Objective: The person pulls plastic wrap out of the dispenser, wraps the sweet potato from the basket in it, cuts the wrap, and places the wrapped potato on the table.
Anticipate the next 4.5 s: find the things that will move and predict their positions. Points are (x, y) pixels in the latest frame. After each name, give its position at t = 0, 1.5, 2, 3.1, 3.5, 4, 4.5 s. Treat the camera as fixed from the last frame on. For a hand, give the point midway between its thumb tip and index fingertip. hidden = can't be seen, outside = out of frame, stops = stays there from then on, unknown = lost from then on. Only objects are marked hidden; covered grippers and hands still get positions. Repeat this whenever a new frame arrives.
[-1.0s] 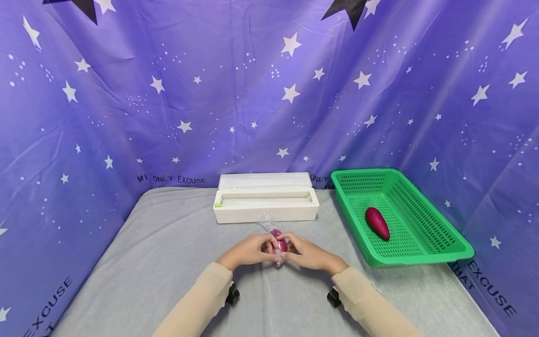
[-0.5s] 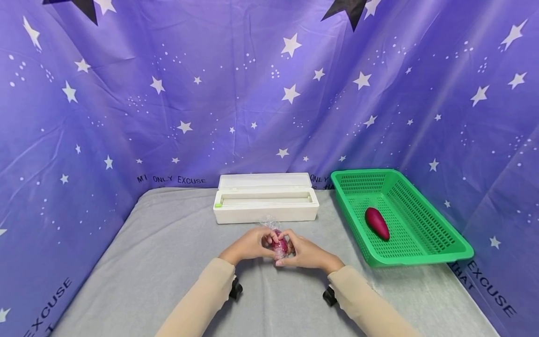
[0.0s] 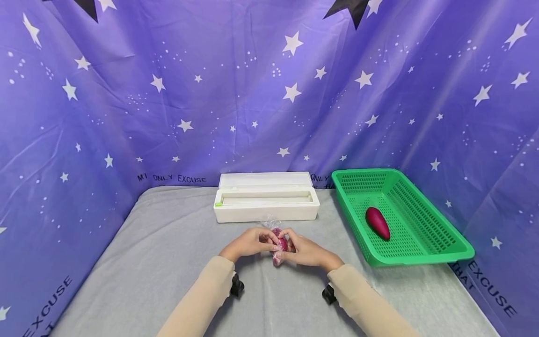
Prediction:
left hand: (282, 249) (277, 256) (279, 255) (275, 233) (277, 230) (278, 230) (283, 241)
right hand: (282, 249) (285, 251) (287, 247) (286, 239) (285, 234) (281, 232) (281, 237)

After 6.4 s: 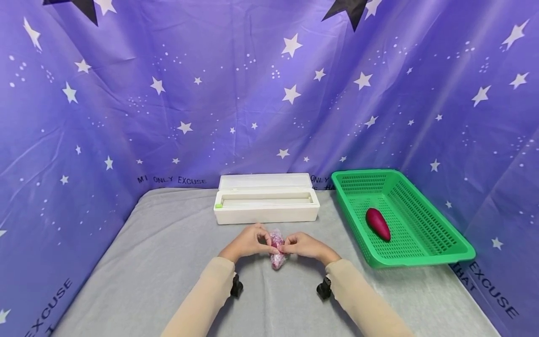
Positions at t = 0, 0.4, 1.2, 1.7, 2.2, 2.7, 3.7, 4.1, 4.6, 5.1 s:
plastic-wrapped purple sweet potato: (277, 250) (276, 251) (278, 251) (279, 250) (279, 249) (278, 248) (274, 238) (273, 236) (270, 235) (264, 238)
left hand: (276, 252) (280, 244) (286, 247) (284, 252) (276, 249) (274, 248) (274, 240) (273, 239) (269, 230) (265, 238)
right hand: (289, 252) (287, 248) (284, 240) (285, 241) (289, 243) (289, 247) (286, 241) (283, 240) (278, 239) (271, 243)

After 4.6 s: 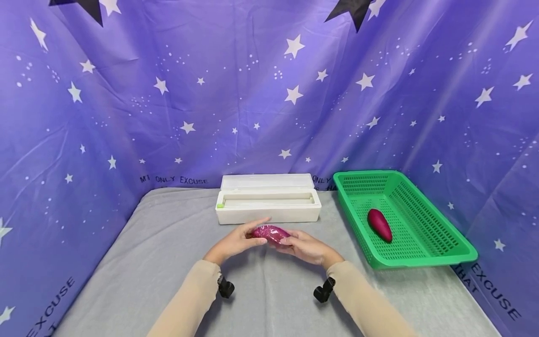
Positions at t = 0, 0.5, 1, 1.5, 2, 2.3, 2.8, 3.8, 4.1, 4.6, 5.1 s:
plastic-wrapped purple sweet potato: (271, 235) (267, 238) (250, 230) (241, 233) (214, 232) (204, 230) (191, 230) (191, 230) (191, 231) (183, 233) (183, 233)
left hand: (271, 230) (266, 238) (246, 234) (232, 237) (204, 232) (190, 229) (176, 232) (177, 232) (176, 232) (175, 224) (207, 212)
right hand: (280, 239) (273, 243) (264, 234) (252, 236) (228, 234) (216, 234) (205, 237) (204, 241) (203, 240) (215, 235) (252, 218)

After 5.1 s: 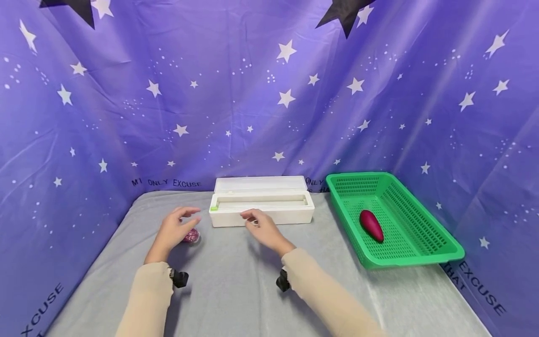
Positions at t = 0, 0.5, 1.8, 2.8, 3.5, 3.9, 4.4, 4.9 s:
clear plastic wrap sheet: hidden hidden (262, 204) (262, 203) (264, 199) (264, 198) (265, 194) (265, 191)
left hand: (201, 215) (223, 207) (228, 208) (229, 205) (227, 197) (226, 194) (224, 188) (223, 183)
right hand: (246, 220) (282, 208) (304, 204) (308, 201) (310, 194) (311, 190) (314, 185) (316, 180)

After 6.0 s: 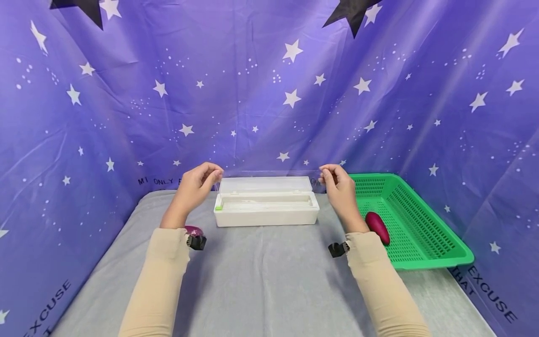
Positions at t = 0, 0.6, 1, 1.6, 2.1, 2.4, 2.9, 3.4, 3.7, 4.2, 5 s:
clear plastic wrap sheet: (270, 185) (271, 182) (271, 179) (270, 178) (272, 179) (272, 185) (273, 191) (272, 198) (271, 206) (271, 217) (272, 241)
left hand: (223, 172) (220, 164) (219, 160) (217, 157) (216, 161) (216, 173) (219, 182) (224, 191) (224, 200) (229, 220) (236, 268)
right hand: (327, 169) (331, 160) (333, 156) (335, 154) (339, 157) (340, 168) (341, 179) (332, 189) (328, 199) (322, 217) (318, 258)

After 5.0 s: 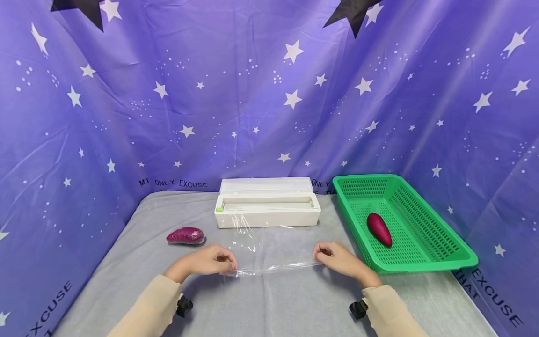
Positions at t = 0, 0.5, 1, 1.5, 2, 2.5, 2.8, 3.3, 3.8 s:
clear plastic wrap sheet: (272, 243) (273, 251) (272, 254) stops
left hand: (237, 270) (238, 289) (236, 293) (231, 301) (235, 289) (238, 270) (246, 256) (257, 248) (268, 241)
right hand: (319, 260) (322, 273) (320, 276) (323, 282) (323, 274) (321, 262) (323, 250) (340, 223) (360, 205)

